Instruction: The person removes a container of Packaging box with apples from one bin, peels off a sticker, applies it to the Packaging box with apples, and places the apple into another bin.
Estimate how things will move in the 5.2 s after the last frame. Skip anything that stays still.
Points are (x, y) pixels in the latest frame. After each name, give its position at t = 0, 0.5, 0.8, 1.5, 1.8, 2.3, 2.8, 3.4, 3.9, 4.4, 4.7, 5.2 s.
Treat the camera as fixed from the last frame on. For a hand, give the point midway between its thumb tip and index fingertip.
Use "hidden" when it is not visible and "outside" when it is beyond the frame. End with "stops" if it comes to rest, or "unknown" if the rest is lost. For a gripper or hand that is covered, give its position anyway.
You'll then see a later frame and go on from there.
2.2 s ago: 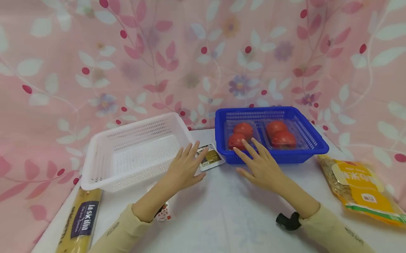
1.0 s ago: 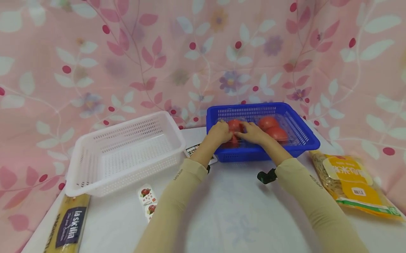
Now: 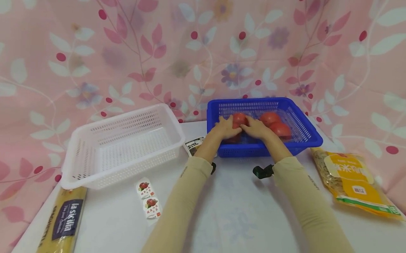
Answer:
clear plastic box of red fruit: (237, 126) (237, 122) (236, 119) (230, 113) (221, 116) (207, 147) (207, 181) (207, 197) stops
left hand: (236, 121) (238, 119) (237, 116) (223, 107) (213, 113) (197, 154) (193, 192) (192, 205) (192, 204) (194, 209) (193, 210) (170, 208)
right hand: (243, 120) (243, 117) (244, 114) (241, 105) (234, 110) (227, 141) (222, 177) (221, 191) (223, 192) (221, 188) (222, 188) (225, 186)

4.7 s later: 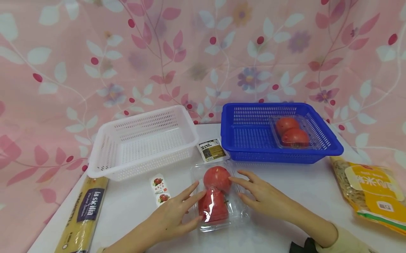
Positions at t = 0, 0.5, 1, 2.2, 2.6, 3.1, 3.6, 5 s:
white sticker backing strip: (161, 191) (161, 191) (161, 191) (164, 198) (166, 200) (174, 203) (183, 188) (211, 190)
fruit label sticker: (159, 183) (159, 183) (159, 183) (164, 186) (168, 188) (179, 197) (187, 183) (214, 165)
left hand: (203, 206) (181, 203) (162, 193) (165, 204) (169, 205) (172, 209) (186, 189) (212, 185)
right hand: (232, 188) (235, 186) (221, 189) (201, 204) (201, 206) (201, 205) (205, 191) (218, 178)

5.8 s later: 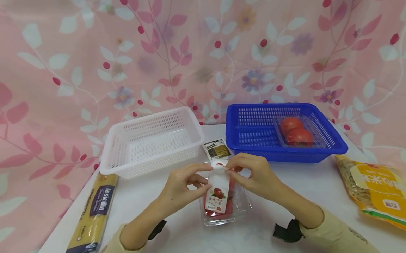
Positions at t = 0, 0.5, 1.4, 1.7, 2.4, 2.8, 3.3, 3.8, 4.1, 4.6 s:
white sticker backing strip: (218, 186) (211, 188) (190, 180) (176, 188) (169, 197) (163, 197) (158, 192) stops
fruit label sticker: (220, 164) (222, 164) (221, 166) (220, 166) (222, 163) (221, 168) (220, 174) (220, 178) (220, 180) (221, 183)
left hand: (210, 180) (209, 190) (190, 187) (177, 189) (169, 191) (163, 201) (177, 195) (210, 186) (218, 187) (219, 187)
right hand: (225, 173) (227, 169) (228, 170) (228, 170) (228, 166) (225, 172) (225, 182) (225, 187) (225, 188) (228, 193)

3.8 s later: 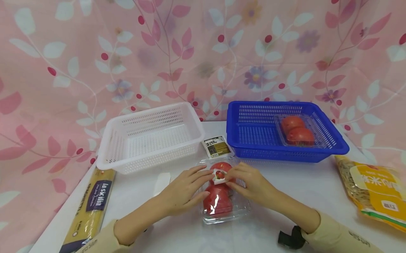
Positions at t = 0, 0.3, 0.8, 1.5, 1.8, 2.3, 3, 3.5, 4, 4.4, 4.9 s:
clear plastic box of red fruit: (220, 190) (220, 190) (220, 190) (220, 190) (220, 190) (220, 190) (221, 189) (221, 188) (217, 187) (203, 175) (183, 145)
fruit label sticker: (220, 176) (220, 179) (221, 182) (221, 181) (221, 182) (221, 182) (222, 181) (222, 180) (218, 179) (205, 167) (184, 137)
left hand: (210, 184) (218, 185) (219, 186) (216, 200) (211, 203) (210, 183) (220, 186) (221, 185) (217, 184) (206, 175) (185, 143)
right hand: (225, 186) (225, 187) (228, 191) (231, 194) (233, 190) (234, 175) (225, 181) (225, 182) (220, 181) (208, 169) (188, 141)

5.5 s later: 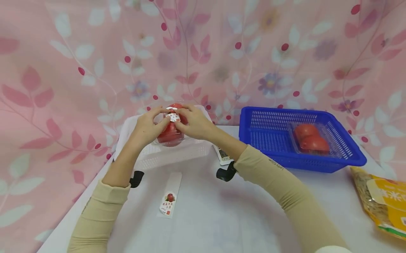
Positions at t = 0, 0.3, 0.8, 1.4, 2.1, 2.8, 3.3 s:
clear plastic box of red fruit: (171, 126) (162, 130) (160, 137) (159, 142) (160, 142) (163, 141) (163, 141)
fruit label sticker: (173, 115) (163, 119) (161, 127) (161, 137) stops
left hand: (169, 115) (158, 118) (154, 129) (155, 139) (153, 140) (164, 129) (207, 123)
right hand: (173, 117) (162, 121) (160, 130) (159, 141) (161, 142) (177, 132) (214, 122)

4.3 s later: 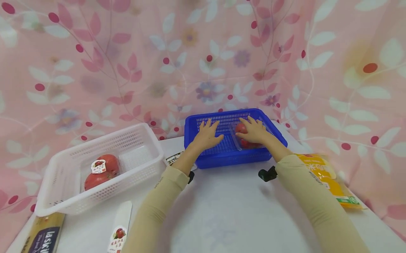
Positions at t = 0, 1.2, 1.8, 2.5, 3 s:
clear plastic box of red fruit: (248, 135) (234, 136) (233, 136) (228, 135) (219, 126)
left hand: (220, 128) (229, 133) (231, 134) (226, 130) (220, 120)
right hand: (238, 126) (238, 132) (237, 132) (231, 127) (225, 117)

